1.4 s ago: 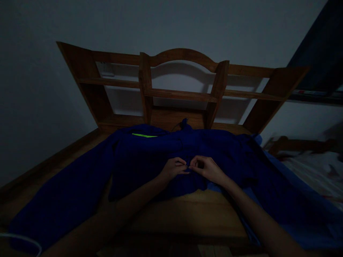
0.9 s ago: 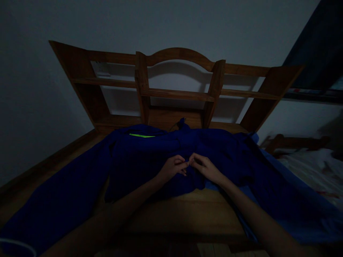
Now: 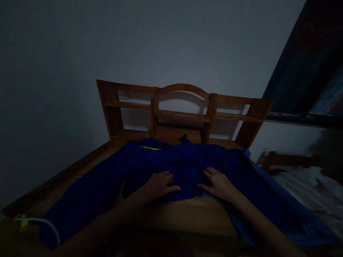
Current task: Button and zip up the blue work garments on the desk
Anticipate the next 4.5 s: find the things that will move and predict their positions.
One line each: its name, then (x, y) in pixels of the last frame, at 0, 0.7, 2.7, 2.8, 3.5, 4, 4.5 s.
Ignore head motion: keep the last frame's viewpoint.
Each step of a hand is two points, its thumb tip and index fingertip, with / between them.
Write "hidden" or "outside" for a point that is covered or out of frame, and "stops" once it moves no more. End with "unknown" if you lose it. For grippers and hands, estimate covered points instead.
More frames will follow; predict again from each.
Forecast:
dark blue work jacket with reflective stripes: (182, 170) hidden (178, 175) (178, 176) (166, 190) (152, 193) (159, 196)

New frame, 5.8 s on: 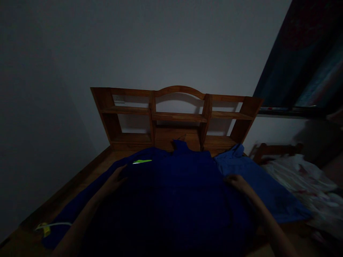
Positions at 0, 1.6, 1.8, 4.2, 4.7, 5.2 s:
dark blue work jacket with reflective stripes: (171, 196) (164, 195) (165, 193) (174, 196) (175, 199) (173, 201)
left hand: (129, 177)/(128, 166) (82, 243)/(82, 228) (89, 203)/(89, 198) unknown
right hand: (225, 177)/(227, 180) (124, 192)/(126, 178) (124, 190)/(126, 178) (128, 186)/(128, 173) (124, 190)/(128, 172) (159, 189)/(157, 179)

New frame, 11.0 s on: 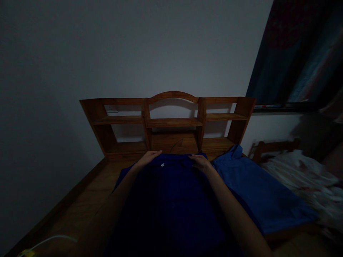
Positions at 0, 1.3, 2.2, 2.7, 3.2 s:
dark blue work jacket with reflective stripes: (171, 203) (176, 198) (171, 190) stops
right hand: (189, 157)/(189, 158) (186, 152)/(182, 154) (176, 147)/(179, 142) (182, 140)/(179, 144) (176, 154)/(175, 145)

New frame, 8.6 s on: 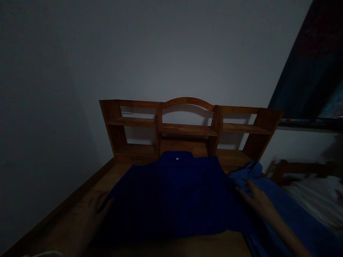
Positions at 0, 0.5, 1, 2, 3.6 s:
dark blue work jacket with reflective stripes: (174, 196) (174, 198) (171, 229) (171, 229) (177, 228)
right hand: (238, 188)/(240, 180) (265, 214)/(259, 214) (260, 223)/(262, 206) (205, 184)/(208, 176) outside

